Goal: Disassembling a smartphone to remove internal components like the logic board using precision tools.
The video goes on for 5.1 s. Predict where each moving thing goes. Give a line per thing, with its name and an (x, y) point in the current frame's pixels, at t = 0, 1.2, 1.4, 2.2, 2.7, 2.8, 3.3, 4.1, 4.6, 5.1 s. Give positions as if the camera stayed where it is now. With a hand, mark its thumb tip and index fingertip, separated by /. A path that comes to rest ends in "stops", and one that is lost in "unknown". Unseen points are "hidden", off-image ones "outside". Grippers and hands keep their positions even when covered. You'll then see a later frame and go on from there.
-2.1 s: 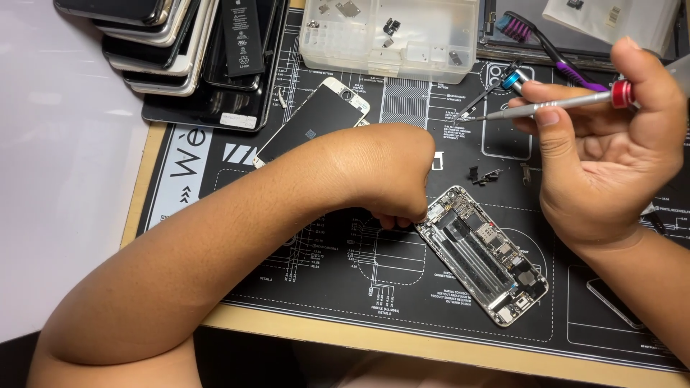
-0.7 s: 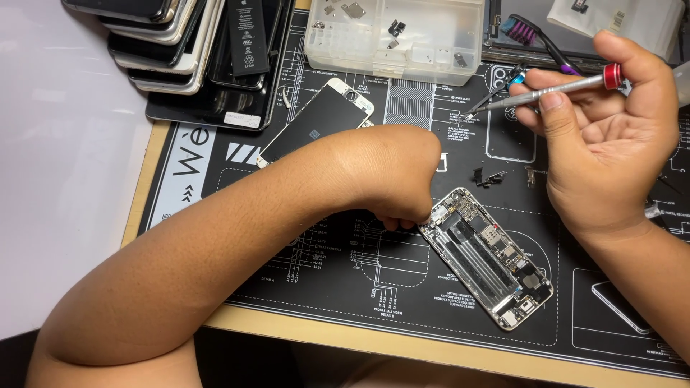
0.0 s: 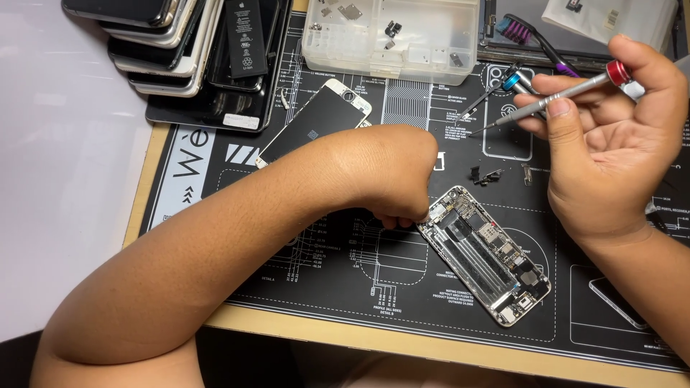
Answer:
silver precision screwdriver with red cap: (555, 100) (552, 103) (570, 129) (507, 208) (496, 229) (493, 231) (491, 226) (484, 216) (484, 211) (484, 205)
left hand: (415, 211)/(406, 230) (414, 211)/(404, 231) (416, 213)/(407, 230) (419, 214)/(414, 225) (420, 208)/(405, 226) (416, 204)/(404, 227) (404, 193)/(398, 229) (401, 207)/(392, 229) (409, 232)/(396, 233) (412, 228)/(402, 229)
right hand: (556, 96)/(615, 49) (554, 97)/(614, 52) (572, 136)/(651, 90) (500, 217)/(537, 187) (497, 236)/(534, 219) (494, 236)/(529, 223) (491, 231)/(525, 214) (487, 225)/(509, 201) (474, 222)/(511, 187) (476, 215)/(518, 174)

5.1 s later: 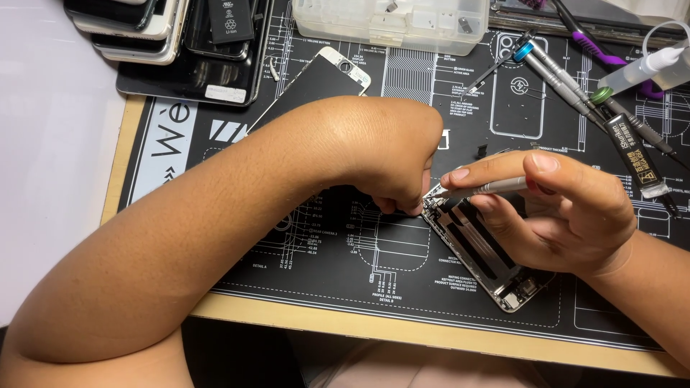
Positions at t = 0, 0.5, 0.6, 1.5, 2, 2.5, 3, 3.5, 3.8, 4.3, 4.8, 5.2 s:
silver precision screwdriver with red cap: (496, 188) (492, 185) (494, 182) (473, 200) (462, 202) (466, 189) (466, 190) (465, 192) (528, 129) (572, 66) (555, 64) (558, 65)
left hand: (414, 212)/(403, 213) (404, 196)/(396, 197) (389, 236)/(396, 235) (435, 274)/(434, 211) (440, 275)/(433, 216) (432, 274)/(436, 215) (440, 277)/(436, 212) stops
right hand: (485, 198)/(540, 151) (477, 199)/(531, 151) (477, 202)/(525, 155) (470, 214)/(502, 187) (464, 220)/(482, 199) (454, 213)/(488, 166) (458, 209)/(487, 170) (462, 207)/(483, 177) (511, 141)/(593, 87) (569, 62)/(662, 8) (543, 63)/(616, 20) (548, 60)/(621, 23)

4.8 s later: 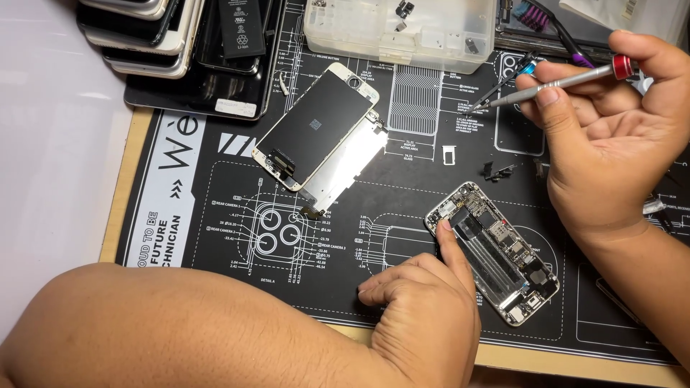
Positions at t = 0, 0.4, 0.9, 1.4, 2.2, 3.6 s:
silver precision screwdriver with red cap: (557, 85) (560, 86) (550, 95) (554, 94) (553, 95) (511, 218)
left hand: (440, 286)/(443, 223) (443, 287)/(443, 223) (447, 288)/(443, 224) (446, 290)/(442, 223) (452, 292)/(442, 224) (440, 285)/(443, 224)
right hand: (546, 83)/(616, 47) (551, 80)/(620, 49) (549, 90)/(620, 39) (557, 84)/(624, 32) (557, 82)/(625, 34) (500, 223)/(564, 193)

